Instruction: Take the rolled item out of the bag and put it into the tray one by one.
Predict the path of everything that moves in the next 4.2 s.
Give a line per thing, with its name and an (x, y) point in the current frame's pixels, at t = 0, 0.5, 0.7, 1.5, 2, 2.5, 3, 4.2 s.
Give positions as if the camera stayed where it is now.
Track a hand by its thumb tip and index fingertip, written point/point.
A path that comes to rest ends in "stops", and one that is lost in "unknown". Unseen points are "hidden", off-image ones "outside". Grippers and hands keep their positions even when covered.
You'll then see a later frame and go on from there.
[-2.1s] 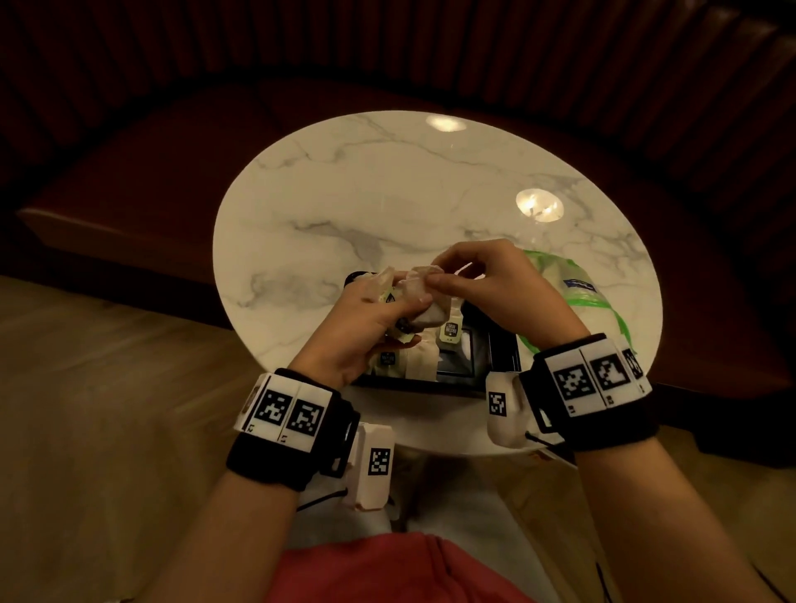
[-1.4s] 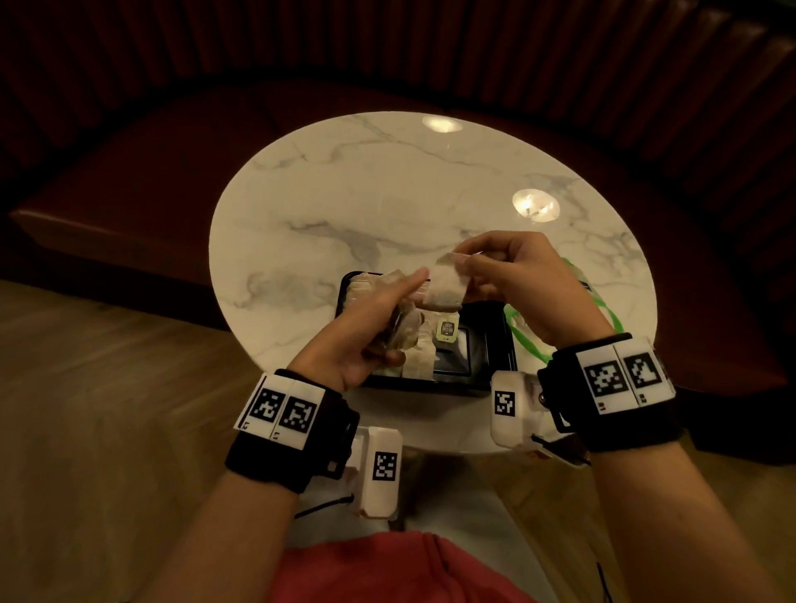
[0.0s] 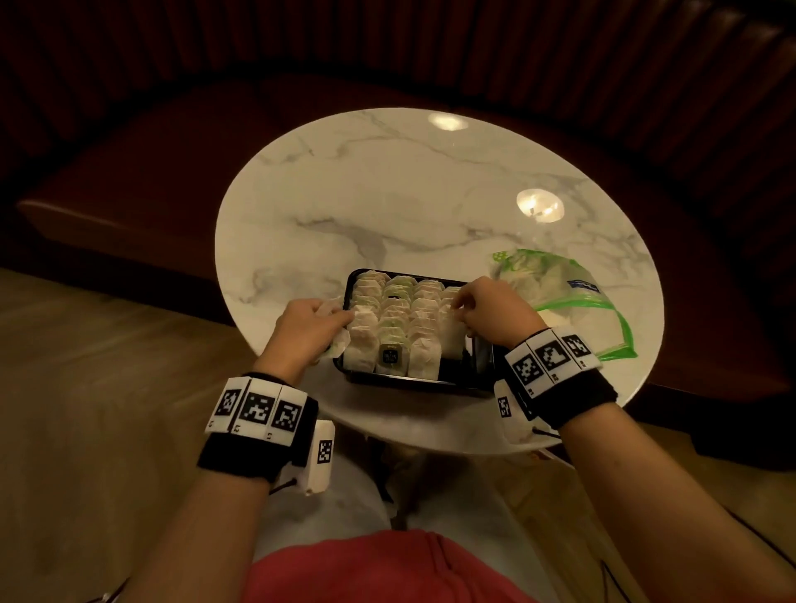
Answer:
white rolled tea bag with tag: hidden hidden hidden hidden hidden (410, 286) (442, 276) (452, 349)
white rolled tea bag with tag: hidden hidden hidden hidden hidden hidden (390, 327) (372, 329)
left hand: (353, 310)/(349, 322) (350, 317)/(346, 323) (351, 317)/(347, 319) (350, 315)/(348, 316) (352, 248)/(358, 271) (404, 258)/(413, 265) (412, 303)/(425, 274) (387, 291)/(396, 289)
right hand: (463, 310)/(452, 310) (467, 344)/(448, 342) (481, 329)/(451, 324) (467, 364)/(440, 361) (446, 316)/(432, 316) (428, 277)/(417, 290) (468, 250)/(456, 251) (477, 350)/(463, 350)

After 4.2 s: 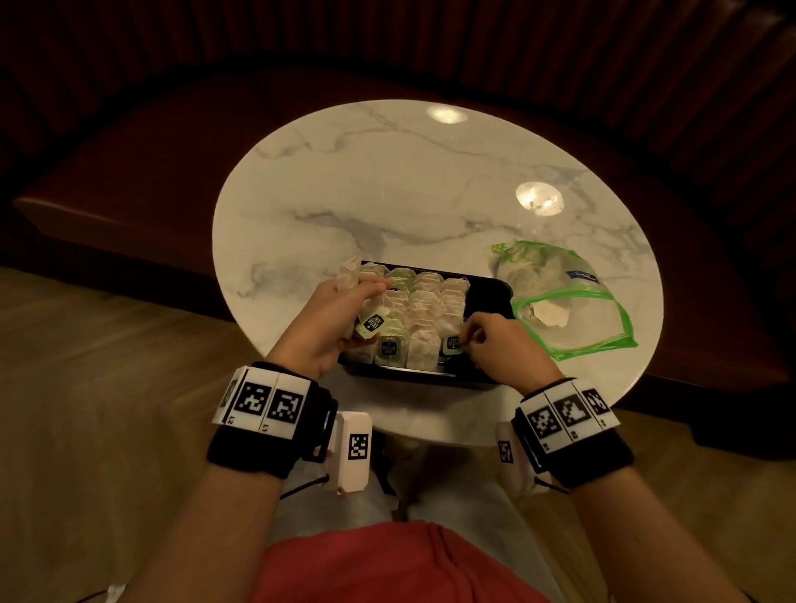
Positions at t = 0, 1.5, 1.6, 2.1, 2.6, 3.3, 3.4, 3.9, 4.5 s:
white rolled tea bag with tag: (371, 321) (439, 291) (441, 292) (445, 280) (448, 272) (441, 267) (443, 271) (454, 296) (454, 298)
left hand: (385, 283)/(394, 281) (429, 268)/(440, 272) (427, 263)/(439, 267) (422, 254)/(435, 261) (417, 240)/(430, 251) (445, 275)/(444, 285) (448, 281)/(444, 291) (457, 304)/(465, 298) (456, 275)/(459, 304)
right hand: (476, 341)/(462, 342) (460, 281)/(460, 265) (460, 282)/(463, 267) (475, 274)/(464, 260) (473, 283)/(483, 254) (475, 274)/(470, 249) (475, 275)/(465, 261) (480, 281)/(466, 284) (479, 275)/(470, 278)

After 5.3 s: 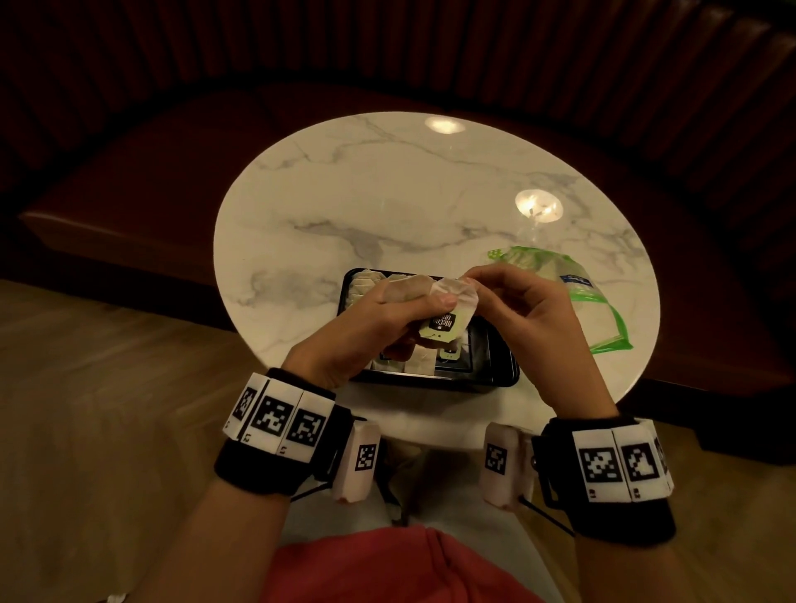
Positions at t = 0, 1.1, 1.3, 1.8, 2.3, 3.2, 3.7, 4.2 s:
white rolled tea bag with tag: (449, 310) (438, 287) (446, 311) (454, 351) (448, 346) stops
white rolled tea bag with tag: hidden hidden hidden hidden hidden (368, 316) (383, 323) (399, 316)
left hand: (454, 298)/(469, 328) (422, 259)/(430, 280) (438, 276)/(443, 299) (388, 259)/(404, 277) (378, 276)/(392, 292) (378, 267)/(398, 298) (381, 259)/(422, 307) (384, 278)/(412, 295)
right hand: (466, 283)/(455, 282) (479, 269)/(467, 256) (452, 272)/(449, 268) (461, 323)/(449, 324) (454, 319)/(446, 318) (468, 363)/(441, 366) (442, 314)/(423, 311) (422, 306)/(418, 306)

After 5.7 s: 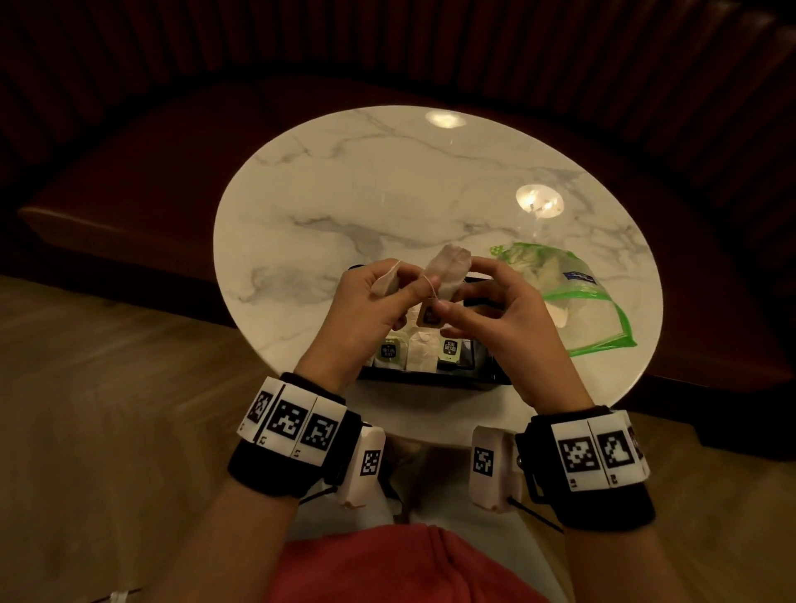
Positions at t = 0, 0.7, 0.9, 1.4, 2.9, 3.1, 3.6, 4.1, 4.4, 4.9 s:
white rolled tea bag with tag: (445, 276) (450, 299) (454, 300) (452, 296) (446, 299) (449, 300) (452, 301) (461, 293) (457, 299) (465, 303)
white rolled tea bag: (386, 280) (400, 292) (399, 289) (399, 290) (404, 281) (407, 278) (415, 288) (420, 302) stops
left hand: (431, 279)/(429, 287) (435, 306)/(431, 296) (438, 303)/(428, 297) (435, 297)/(425, 302) (435, 260)/(442, 296) (435, 259)/(444, 299) (447, 278)/(438, 314) (459, 303)/(463, 319) (462, 326)/(469, 316) (471, 312)/(472, 296)
right hand: (438, 305)/(449, 262) (486, 272)/(507, 232) (494, 271)/(520, 235) (501, 273)/(507, 251) (468, 282)/(468, 277) (463, 280)/(461, 271) (477, 275)/(465, 266) (483, 272)/(470, 262) (474, 282)/(463, 277) (486, 287)/(484, 266)

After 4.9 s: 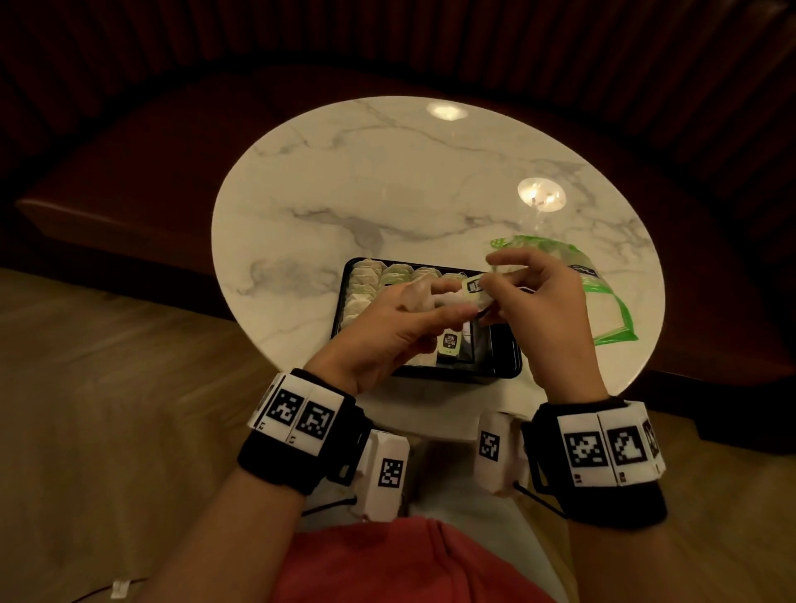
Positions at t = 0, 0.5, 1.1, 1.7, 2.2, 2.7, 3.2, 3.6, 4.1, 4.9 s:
white rolled tea bag with tag: (465, 296) (466, 289) (462, 309) (451, 339) (455, 347) (450, 342) (452, 343) (453, 331) (452, 338) (451, 329)
white rolled tea bag: (417, 295) (414, 286) (389, 293) (327, 293) (328, 301) stops
left hand: (471, 305)/(472, 289) (457, 291)/(466, 279) (424, 282)/(434, 296) (345, 294)/(344, 294) (347, 304)/(340, 297) (346, 305)/(340, 302) stops
right hand: (486, 280)/(484, 258) (487, 272)/(490, 252) (475, 295)/(469, 291) (454, 321)/(447, 317) (480, 340)/(473, 332) (464, 344)/(465, 326) (474, 355)/(443, 357) (471, 354)/(439, 349) (454, 344)/(471, 324) (448, 345)/(458, 317)

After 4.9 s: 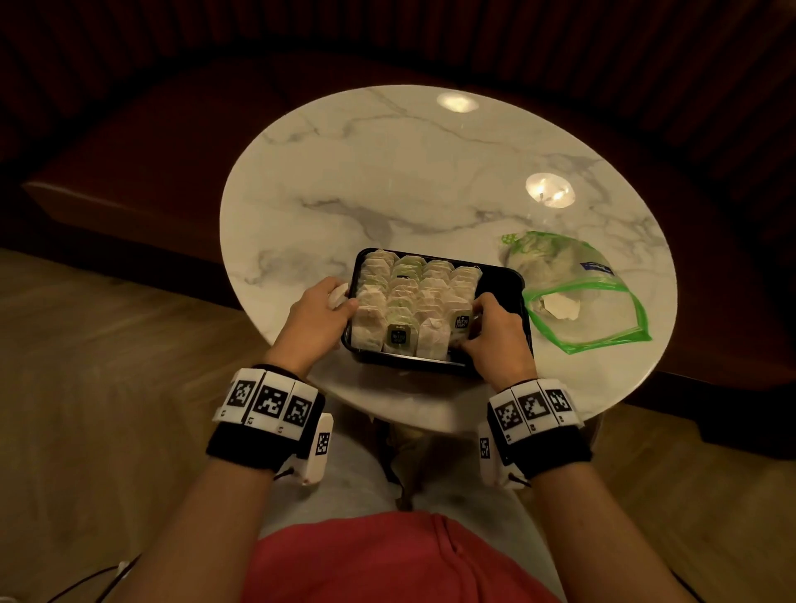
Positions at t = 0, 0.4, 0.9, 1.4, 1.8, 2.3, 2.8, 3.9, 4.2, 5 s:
white rolled tea bag: (338, 296) (338, 296) (366, 275) (432, 288) (448, 285) (467, 275) (462, 253) (428, 254) (434, 282) (449, 291)
left hand: (355, 295)/(355, 293) (357, 295)/(355, 294) (403, 291)/(390, 268) (436, 306)/(451, 291) (436, 302)/(444, 292) (399, 275)/(408, 297) (463, 278)/(463, 250) (405, 232)/(419, 234) (427, 251)/(442, 263) (448, 264)/(448, 270)
right hand: (457, 340)/(468, 313) (449, 341)/(469, 313) (459, 306)/(467, 278) (452, 277)/(444, 272) (468, 265)/(460, 261) (489, 256)/(481, 253) (478, 241)/(452, 251) (435, 306)/(418, 301) (443, 307)/(431, 303) (485, 265)/(463, 260)

